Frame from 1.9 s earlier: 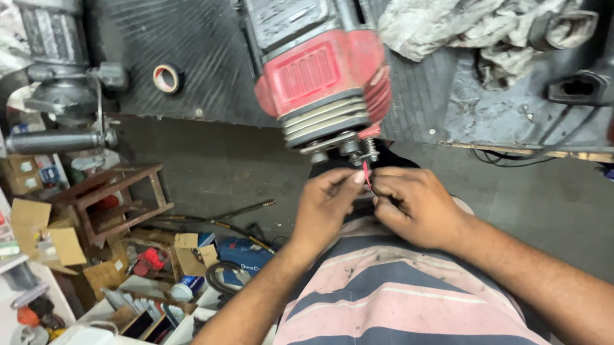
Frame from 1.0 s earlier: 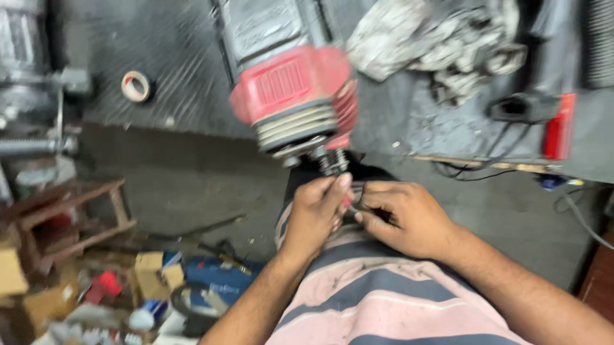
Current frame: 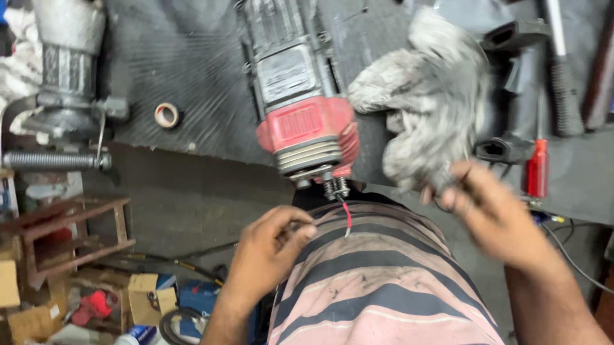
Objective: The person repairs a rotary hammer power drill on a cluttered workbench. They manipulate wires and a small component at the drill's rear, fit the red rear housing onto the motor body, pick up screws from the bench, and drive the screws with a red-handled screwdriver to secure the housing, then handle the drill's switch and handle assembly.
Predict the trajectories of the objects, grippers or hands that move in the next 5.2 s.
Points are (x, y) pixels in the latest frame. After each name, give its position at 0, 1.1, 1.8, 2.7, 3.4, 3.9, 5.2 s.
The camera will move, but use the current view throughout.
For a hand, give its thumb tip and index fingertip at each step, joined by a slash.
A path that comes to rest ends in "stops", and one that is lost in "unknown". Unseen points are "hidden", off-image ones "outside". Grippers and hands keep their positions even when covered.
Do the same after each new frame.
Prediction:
grey ribbed rubber boot: (443, 182) (349, 230) (335, 188) (331, 187) (338, 186) (336, 184) (329, 185)
dirty white rag: (427, 105) (420, 126) stops
left hand: (316, 231)/(310, 222) (338, 244)/(337, 218) (322, 202)/(316, 189) (340, 207)/(342, 184) (322, 199)/(317, 193) (322, 194)/(317, 186) (322, 194)/(315, 198)
right hand: (443, 194)/(438, 181) (371, 234)/(364, 214) (360, 197)/(358, 183) (358, 202)/(353, 187) (358, 194)/(365, 187) (362, 185)/(364, 177) (357, 185)/(365, 178)

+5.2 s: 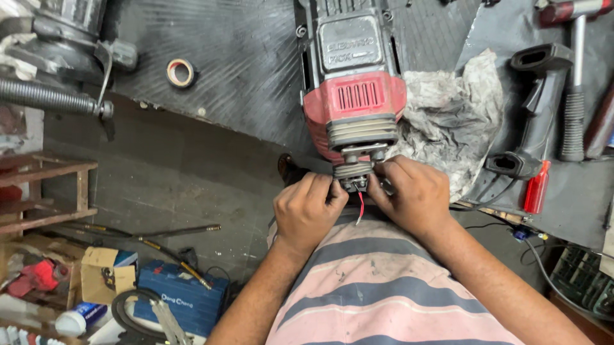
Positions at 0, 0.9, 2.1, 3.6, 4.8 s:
black handle cover half: (543, 110) (543, 110) (543, 110) (543, 110) (542, 147)
black handle half with switch and wiring: (535, 115) (535, 115) (535, 115) (535, 115) (524, 148)
left hand: (334, 182)/(328, 185) (335, 181)/(333, 171) (315, 173)/(323, 164) (264, 167)/(275, 102) (481, 225)/(516, 192)
right hand: (370, 178)/(380, 173) (369, 183)/(379, 181) (392, 180)/(373, 164) (407, 192)/(413, 186) (498, 206)/(488, 177)

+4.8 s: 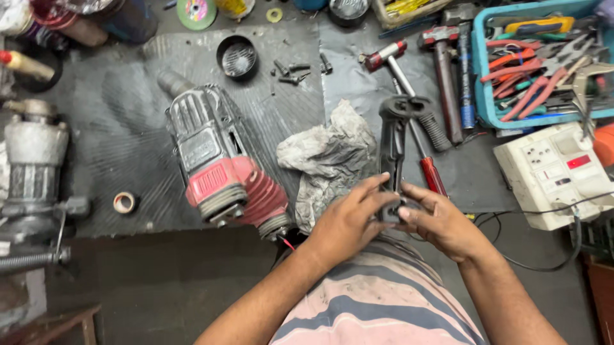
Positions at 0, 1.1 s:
black handle cover half: (398, 153) (422, 112)
black handle half with switch and wiring: (388, 159) (361, 170)
left hand: (388, 231)/(394, 194) (346, 231)/(339, 200)
right hand: (407, 208)/(400, 186) (407, 178)/(408, 151)

